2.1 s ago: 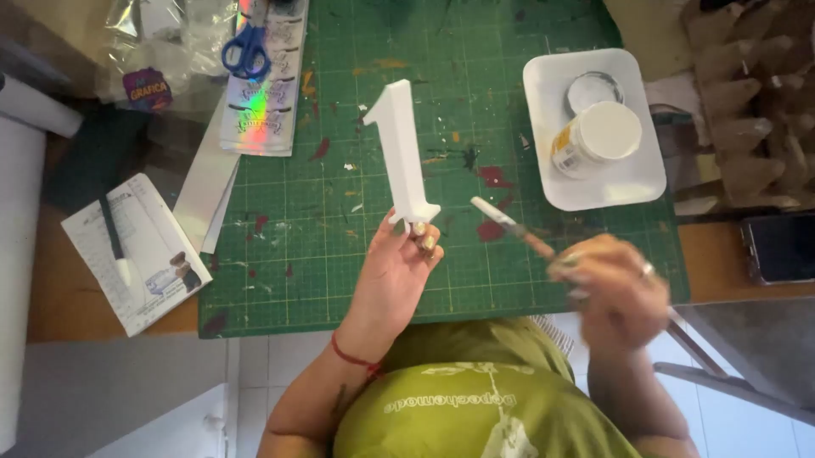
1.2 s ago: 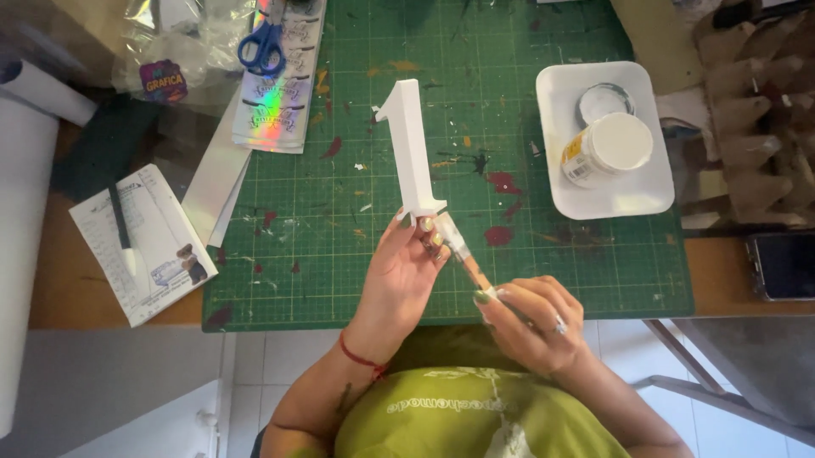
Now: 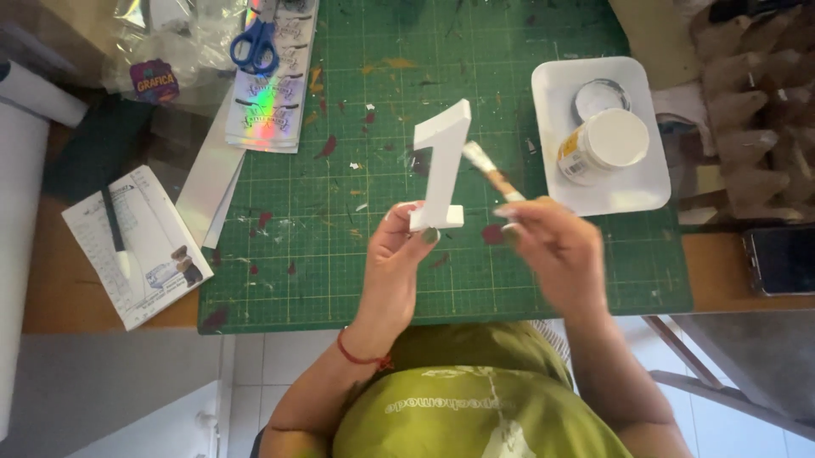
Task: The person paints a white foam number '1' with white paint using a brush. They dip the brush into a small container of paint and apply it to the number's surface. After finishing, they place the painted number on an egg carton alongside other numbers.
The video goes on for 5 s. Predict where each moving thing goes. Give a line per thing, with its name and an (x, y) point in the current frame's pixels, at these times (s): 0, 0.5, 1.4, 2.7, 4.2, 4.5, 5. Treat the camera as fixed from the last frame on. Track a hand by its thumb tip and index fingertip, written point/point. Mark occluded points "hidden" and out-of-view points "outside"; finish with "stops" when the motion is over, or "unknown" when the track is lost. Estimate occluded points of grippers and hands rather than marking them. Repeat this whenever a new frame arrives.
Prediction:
white foam number 1: (444, 168) (476, 176) (465, 173) (421, 159) (431, 157) (431, 155) (443, 164)
flat wooden-handled paintbrush: (511, 193) (494, 198) (501, 189) (546, 251) (504, 270) (496, 278) (515, 254)
left hand: (440, 227)/(433, 217) (457, 238)/(451, 231) (423, 217)/(429, 192) (416, 232)/(415, 236) (432, 230)/(421, 234) (429, 228)/(424, 238) (431, 229)/(446, 240)
right hand: (507, 227)/(504, 217) (482, 239)/(483, 217) (494, 230)/(488, 217) (589, 276)/(582, 282) (524, 315)/(520, 300) (513, 315)/(511, 306) (548, 274)/(534, 273)

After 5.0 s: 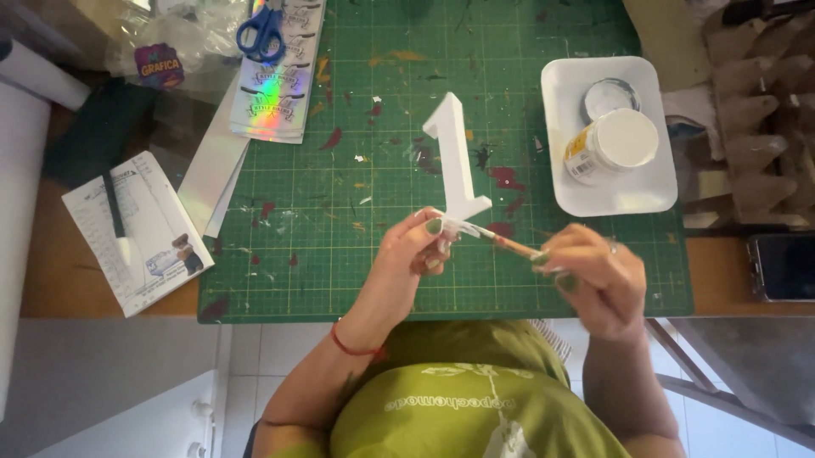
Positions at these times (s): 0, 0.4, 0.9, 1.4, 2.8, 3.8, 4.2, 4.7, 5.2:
white foam number 1: (455, 158) (431, 160) (438, 171) (439, 171) (437, 179) (440, 178) (436, 178) (424, 178) (407, 178)
flat wooden-handled paintbrush: (523, 251) (561, 234) (538, 241) (562, 230) (560, 213) (574, 236) (582, 225) (562, 229) (515, 262)
left hand: (439, 223)/(454, 235) (440, 234)/(451, 214) (434, 227)/(456, 244) (431, 227)/(449, 247) (439, 236)/(456, 251) (457, 236)/(463, 240) (454, 243)/(466, 214) (435, 234)/(452, 243) (442, 228)/(461, 228)
right hand: (557, 273)/(542, 271) (601, 256)/(589, 266) (565, 261)/(566, 253) (587, 248)/(591, 244) (622, 204)/(593, 213) (659, 263)/(617, 253) (661, 240)/(628, 245) (638, 227)/(607, 237) (553, 303)/(531, 288)

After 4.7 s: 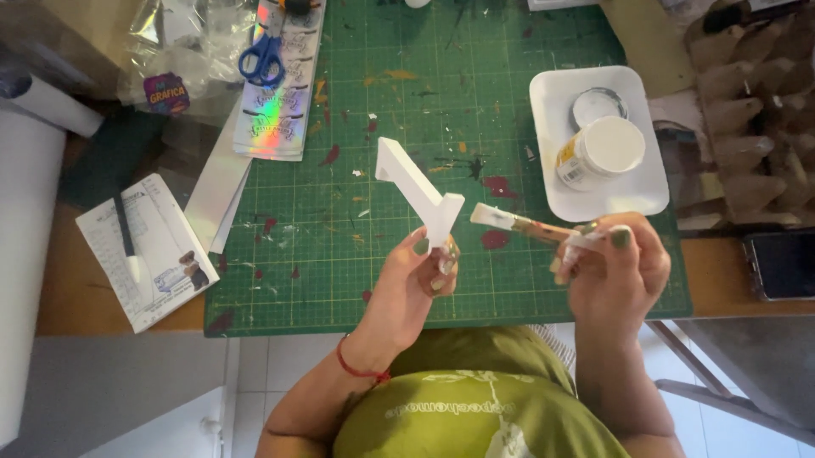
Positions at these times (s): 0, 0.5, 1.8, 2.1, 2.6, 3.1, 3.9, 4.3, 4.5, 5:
white foam number 1: (416, 190) (401, 190) (443, 224) (453, 218) (440, 219) (399, 187) (409, 194) stops
flat wooden-handled paintbrush: (553, 234) (506, 268) (484, 199) (490, 197) (489, 196) (557, 219) (498, 254) (535, 245) (527, 273) (510, 242)
left hand: (429, 243)/(446, 251) (436, 237)/(454, 237) (480, 269)/(479, 258) (473, 264)/(470, 256) (452, 245)/(451, 245) (406, 199)/(417, 203) (405, 212)/(417, 217) (400, 207)/(410, 211) (400, 209)/(411, 220) (401, 215)/(420, 211)
right hand: (625, 230)/(596, 241) (543, 305)/(523, 293) (501, 246)/(486, 228) (501, 242)/(490, 230) (494, 239)/(487, 226) (566, 249)/(566, 263) (528, 267)/(520, 268) (558, 276)/(558, 256) (566, 279)/(548, 270) (552, 241)/(533, 236)

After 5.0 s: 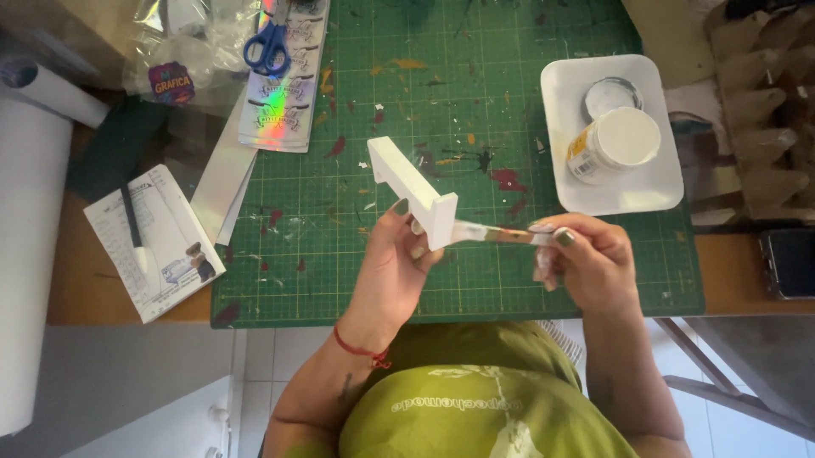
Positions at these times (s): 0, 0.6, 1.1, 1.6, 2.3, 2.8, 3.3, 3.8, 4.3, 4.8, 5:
white foam number 1: (410, 187) (389, 174) (394, 175) (418, 166) (441, 186) (447, 186) (446, 185) (446, 185) (446, 185) (449, 190) (460, 192)
flat wooden-handled paintbrush: (517, 235) (500, 265) (491, 259) (531, 266) (443, 263) (443, 261) (448, 270) (439, 272) (449, 279) (526, 219) (523, 189)
left hand: (407, 207)/(426, 203) (404, 196)/(407, 192) (402, 192)/(411, 192) (419, 196)/(404, 201) (445, 213)/(418, 208) (447, 213)/(421, 210) (448, 212)/(420, 209) (446, 211)/(420, 210) (447, 209)/(421, 208) (445, 215)/(417, 218) (450, 218)/(425, 224)
right hand: (560, 235)/(541, 229) (534, 288)/(521, 281) (527, 293)/(513, 285) (550, 290)/(552, 290) (451, 291)/(450, 287) (452, 280)/(451, 279) (465, 296)/(462, 294) (441, 299)/(446, 296) (450, 311)/(459, 307) (554, 245)/(545, 239) (545, 204)/(535, 201)

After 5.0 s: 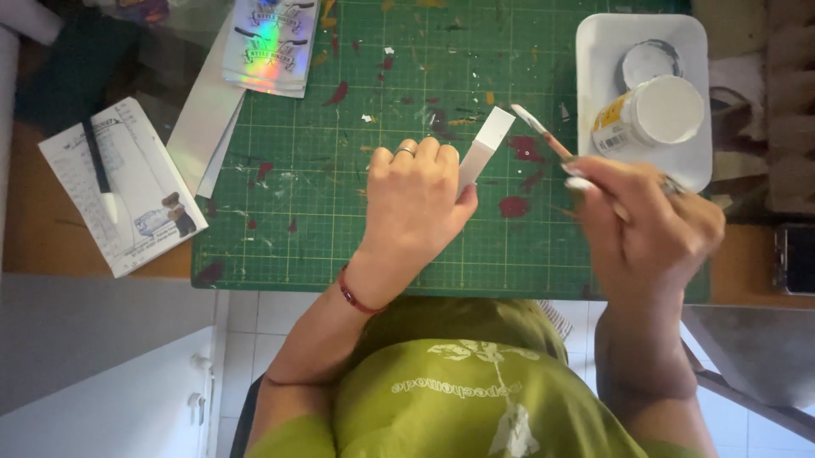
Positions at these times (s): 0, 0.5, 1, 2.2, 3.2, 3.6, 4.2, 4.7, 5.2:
white foam number 1: (480, 153) (478, 151) (481, 150) (493, 168) (479, 152) (480, 143) (478, 142) (474, 139) (480, 137)
flat wooden-handled paintbrush: (564, 154) (558, 153) (538, 166) (633, 228) (578, 227) (549, 198) (563, 226) (562, 178) (577, 150)
left hand: (465, 182)/(438, 186) (466, 180)/(437, 186) (468, 180)/(439, 188) (479, 197)/(475, 196) (467, 178)/(450, 164) (444, 168)/(435, 161) (446, 173)/(433, 162) (446, 180)/(432, 171) (458, 165)/(433, 178)
right hand: (589, 173)/(575, 169) (598, 165)/(577, 163) (575, 178)/(558, 177) (658, 270)/(651, 270) (614, 272)/(597, 259) (562, 241)/(553, 226) (608, 263)/(582, 251) (592, 218)/(578, 202) (635, 159)/(605, 167)

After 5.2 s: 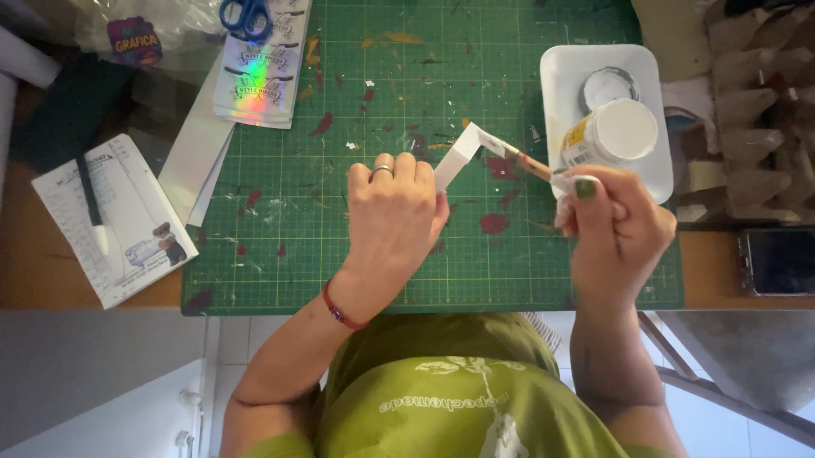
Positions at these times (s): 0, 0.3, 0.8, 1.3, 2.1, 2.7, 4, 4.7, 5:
white foam number 1: (455, 160) (455, 161) (454, 159) (441, 164) (450, 159) (449, 155) (448, 162) (444, 152) (440, 143)
flat wooden-handled paintbrush: (539, 169) (522, 175) (568, 185) (628, 215) (519, 232) (478, 198) (505, 218) (495, 209) (491, 217)
left hand: (437, 187)/(413, 200) (436, 187)/(415, 197) (436, 191)/(414, 196) (429, 188)/(404, 194) (435, 201)/(413, 188) (432, 194)/(412, 186) (449, 197)/(426, 185) (443, 185)/(428, 178) (438, 176)/(427, 174)
right hand: (590, 175)/(565, 184) (565, 174)/(546, 179) (635, 185)/(610, 192) (645, 221)/(630, 216) (529, 263)/(522, 261) (487, 219)/(481, 219) (531, 248)/(520, 241) (519, 242)/(504, 235) (516, 252)/(500, 246)

